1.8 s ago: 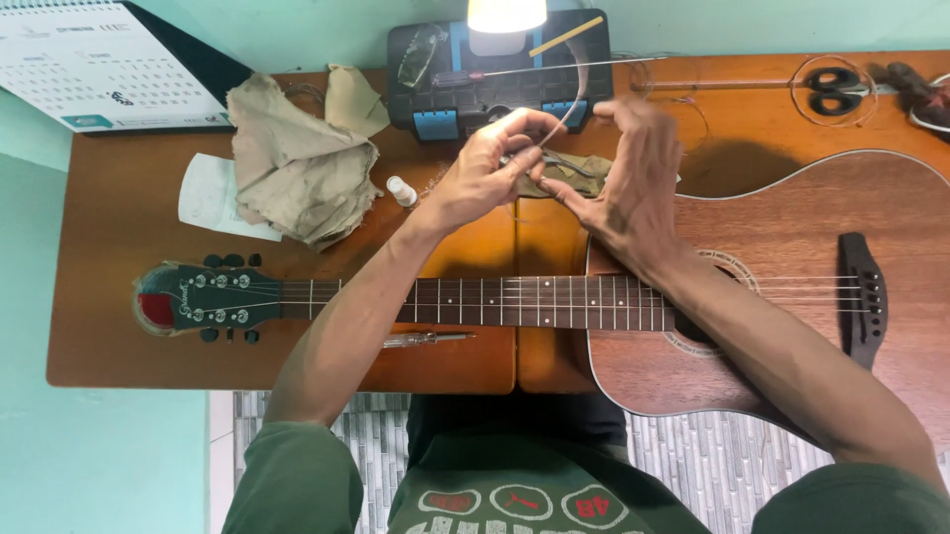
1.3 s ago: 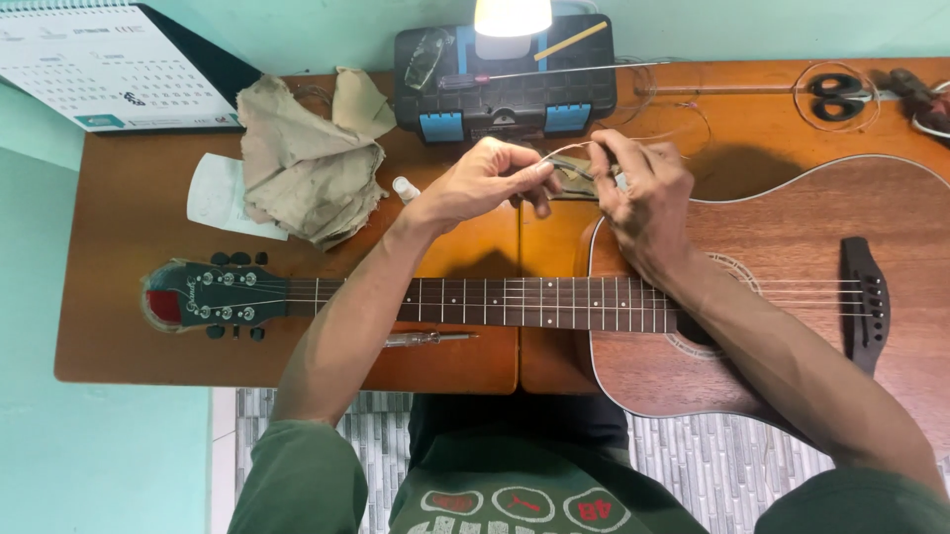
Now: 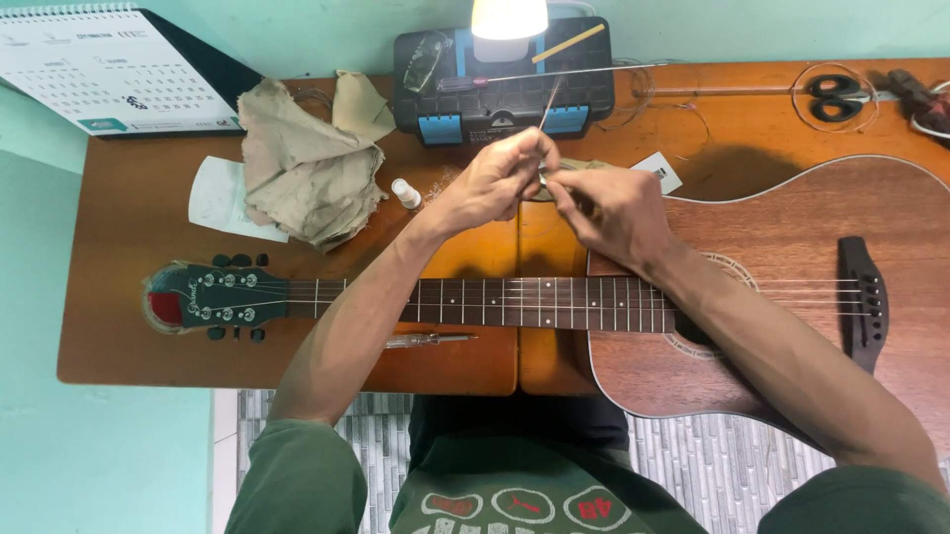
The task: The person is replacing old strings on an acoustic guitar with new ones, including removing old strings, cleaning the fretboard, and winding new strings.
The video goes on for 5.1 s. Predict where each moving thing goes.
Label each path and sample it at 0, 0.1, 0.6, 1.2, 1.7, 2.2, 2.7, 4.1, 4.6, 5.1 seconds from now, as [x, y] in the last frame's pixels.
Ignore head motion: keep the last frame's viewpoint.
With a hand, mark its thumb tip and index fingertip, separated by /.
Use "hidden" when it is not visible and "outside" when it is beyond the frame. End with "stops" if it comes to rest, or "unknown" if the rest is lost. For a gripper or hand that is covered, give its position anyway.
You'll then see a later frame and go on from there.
bronze guitar string: [546, 126] [575, 141] [563, 183] [512, 116] [564, 159] [576, 146] [528, 123] [586, 146] [556, 110] [577, 124]
left hand: [528, 159]/[559, 165] [527, 187]/[558, 191] [546, 170]/[552, 184] [485, 101]/[483, 97] [545, 143]/[579, 124] [547, 139]/[550, 170] [500, 98]/[517, 104] [564, 173]/[585, 168] [514, 100]/[531, 97] [544, 139]/[565, 139]
right hand: [553, 189]/[548, 182] [563, 195]/[556, 182] [580, 144]/[593, 144] [594, 176]/[560, 153] [607, 134]/[606, 97] [622, 152]/[621, 161] [589, 166]/[588, 116] [691, 71]/[617, 64] [648, 98]/[628, 81] [619, 170]/[598, 170]

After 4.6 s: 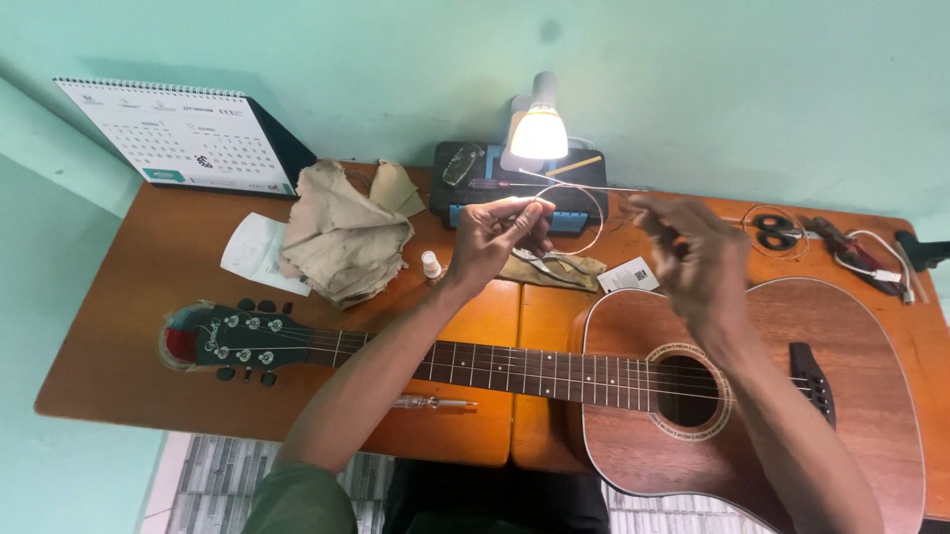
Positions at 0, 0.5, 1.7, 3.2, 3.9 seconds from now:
bronze guitar string: [570, 217] [585, 229] [581, 224] [563, 226] [573, 222]
left hand: [540, 206]/[551, 205] [561, 237]/[577, 239] [542, 218]/[557, 230] [527, 207]/[542, 230] [544, 209]/[558, 219]
right hand: [640, 217]/[627, 204] [615, 267]/[598, 266] [702, 202]/[685, 188] [763, 182]/[738, 185] [658, 207]/[656, 204]

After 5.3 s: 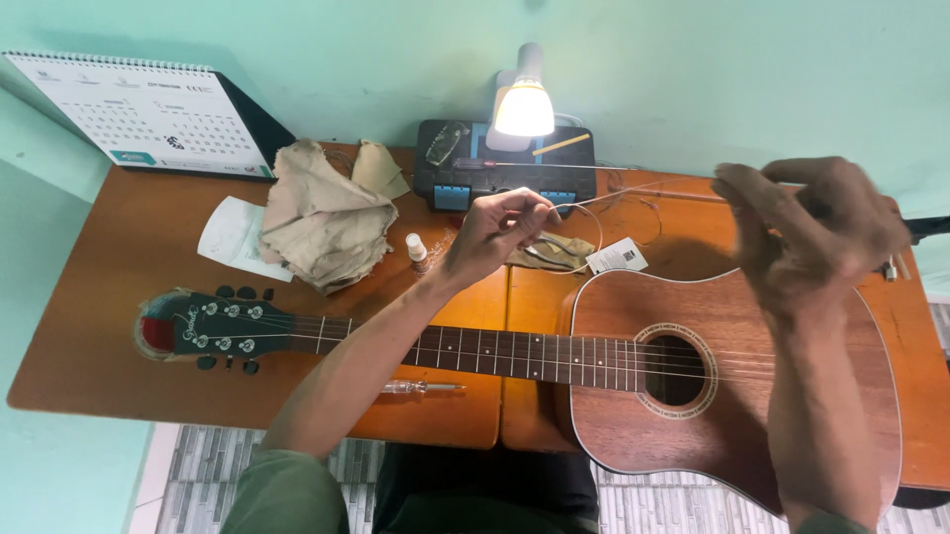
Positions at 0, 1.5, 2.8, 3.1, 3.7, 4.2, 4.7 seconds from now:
bronze guitar string: [582, 223] [590, 222] [589, 234] [590, 203] [587, 238] [592, 238] [597, 235]
left hand: [547, 216]/[558, 223] [560, 234]/[579, 240] [555, 236]/[560, 213] [554, 228]/[562, 187] [556, 254]/[575, 174] [545, 238]/[579, 185] [572, 262]/[593, 261]
right hand: [718, 174]/[726, 175] [636, 203]/[619, 212] [664, 234]/[652, 242] [633, 250]/[628, 244] [625, 233]/[611, 230] [655, 219]/[707, 226] [642, 244]/[665, 230]

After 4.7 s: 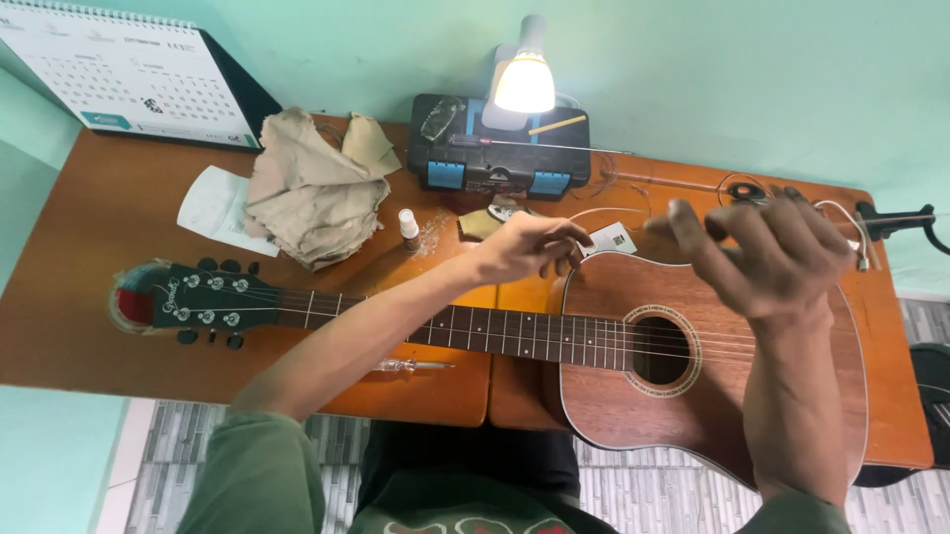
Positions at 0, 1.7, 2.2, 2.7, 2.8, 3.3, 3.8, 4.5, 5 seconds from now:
bronze guitar string: [597, 215] hidden hidden outside outside [452, 469] [422, 494] [372, 495] [428, 465]
right hand: [644, 223]/[669, 208] [651, 415]/[668, 341] [504, 386]/[524, 302] outside/[420, 500] outside/[429, 530] [483, 502]/[451, 454] [449, 498]/[439, 481] [444, 473]/[435, 461] [471, 446]/[464, 443]

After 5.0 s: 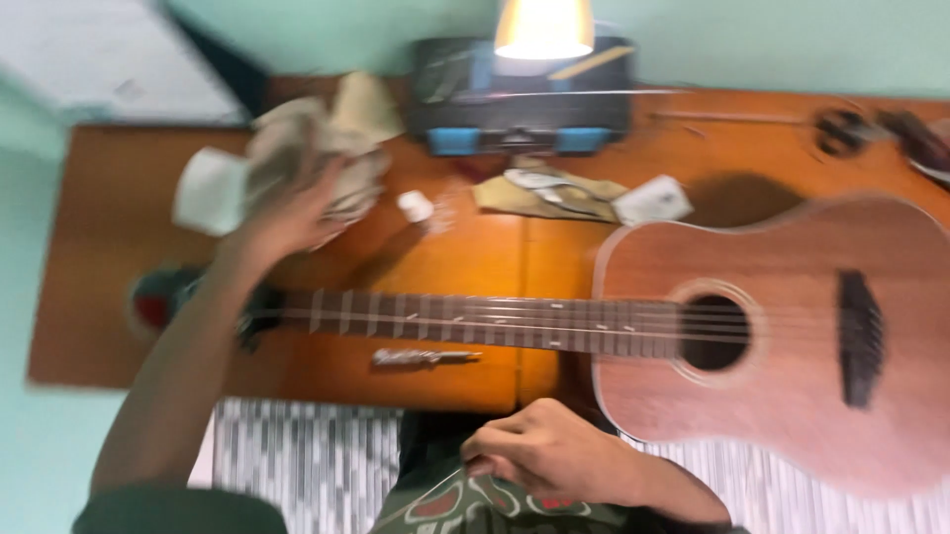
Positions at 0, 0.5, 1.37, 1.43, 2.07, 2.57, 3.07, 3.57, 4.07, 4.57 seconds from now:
bronze guitar string: [430, 491] [447, 471] [419, 415] [412, 379] [411, 402] [364, 365] [448, 504] [421, 473] [444, 469] [473, 507]
left hand: [344, 227]/[348, 163] [286, 214]/[271, 142] [294, 508]/[329, 509] [345, 471]/[374, 478] [238, 448]/[252, 443] [289, 437]/[324, 420] [421, 445]/[442, 435] [410, 422]/[431, 418] [414, 443]/[442, 422] [420, 439]/[465, 471]
right hand: [475, 469]/[470, 459] [493, 451]/[483, 445] [526, 375]/[513, 362] [519, 382]/[505, 369] [588, 375]/[581, 371] [464, 453]/[432, 453] [453, 479]/[430, 462] [431, 454]/[415, 442] [450, 421]/[446, 411] [447, 459]/[440, 468]

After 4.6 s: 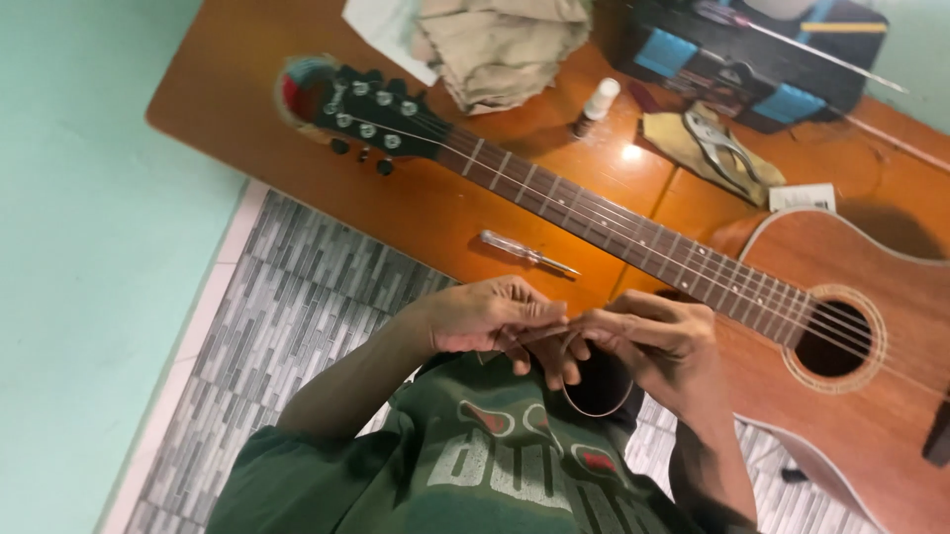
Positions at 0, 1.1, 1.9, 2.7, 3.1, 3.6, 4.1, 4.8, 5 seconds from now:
bronze guitar string: [594, 378] [575, 309] [566, 311] [577, 371] [580, 288] [575, 367] [586, 379] [590, 340] [588, 345]
left hand: [563, 300]/[586, 349] [530, 263]/[551, 284] [555, 273]/[579, 296] [563, 369]/[588, 370] [565, 291]/[572, 264] [562, 308]/[567, 328] [564, 352]/[578, 387] [569, 331]/[565, 371] [560, 328]/[556, 368]
right hand: [589, 326]/[578, 331] [614, 288]/[650, 220] [604, 312]/[656, 273] [597, 327]/[579, 322] [611, 304]/[596, 290] [593, 324]/[568, 311] [591, 334]/[567, 323] [588, 344]/[611, 273] [585, 334]/[619, 267]

